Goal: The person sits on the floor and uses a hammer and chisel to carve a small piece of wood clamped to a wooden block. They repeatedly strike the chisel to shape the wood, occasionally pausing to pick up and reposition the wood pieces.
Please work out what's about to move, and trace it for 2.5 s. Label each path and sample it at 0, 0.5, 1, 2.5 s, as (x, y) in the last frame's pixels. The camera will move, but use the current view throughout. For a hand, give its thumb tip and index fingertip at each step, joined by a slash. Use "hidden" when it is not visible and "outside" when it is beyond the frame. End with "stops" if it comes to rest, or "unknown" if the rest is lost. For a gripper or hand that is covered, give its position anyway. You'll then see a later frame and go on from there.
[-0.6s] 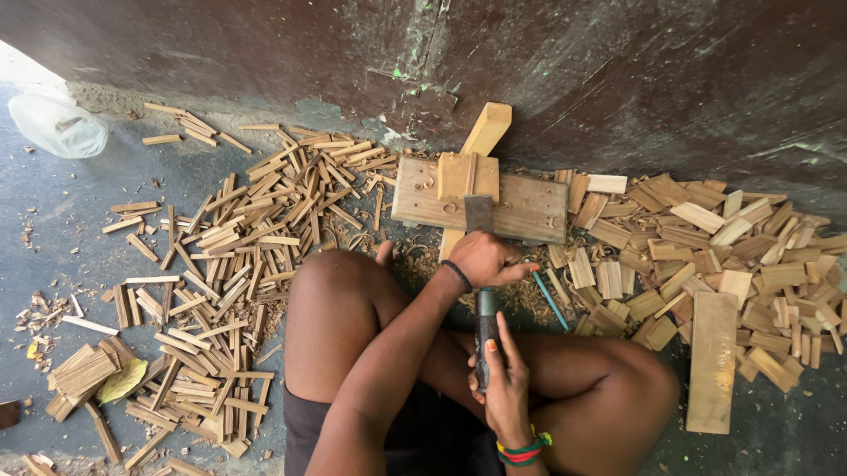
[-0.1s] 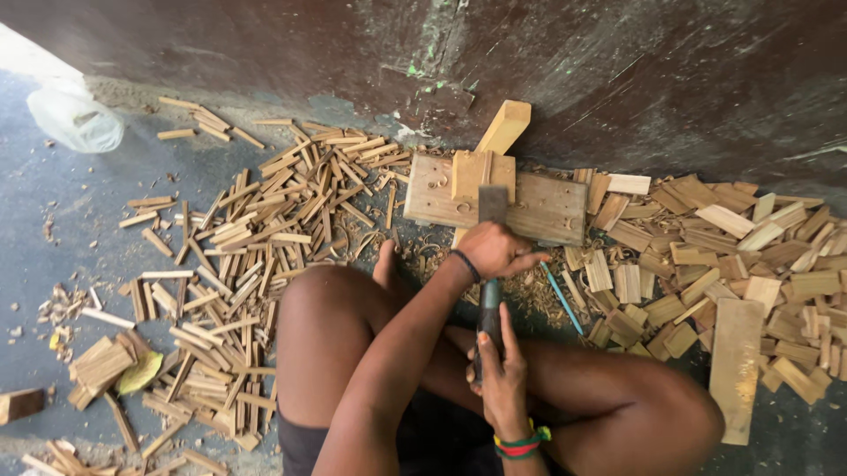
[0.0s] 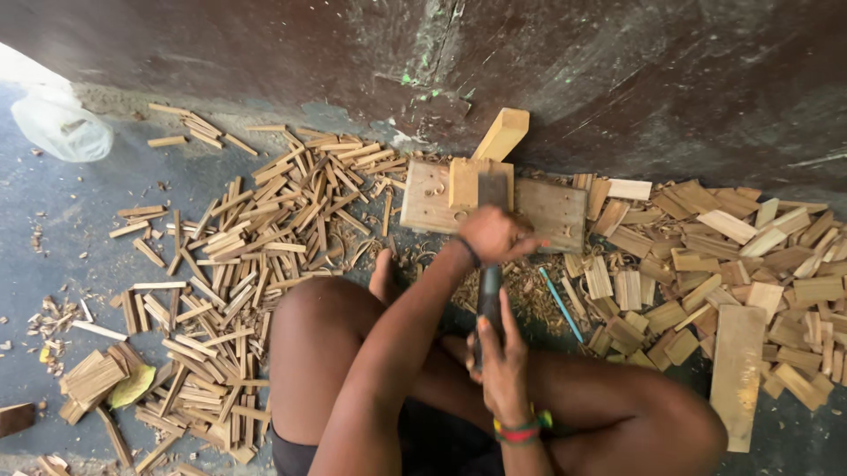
wide chisel with dark handle: (491, 276) (488, 268) (499, 308) (486, 319)
left hand: (544, 249)/(524, 245) (544, 249)/(522, 239) (553, 300)/(533, 278) (535, 294)/(517, 290)
right hand: (481, 324)/(502, 293) (475, 313)/(500, 281) (483, 359)/(499, 328) (491, 356)/(477, 354)

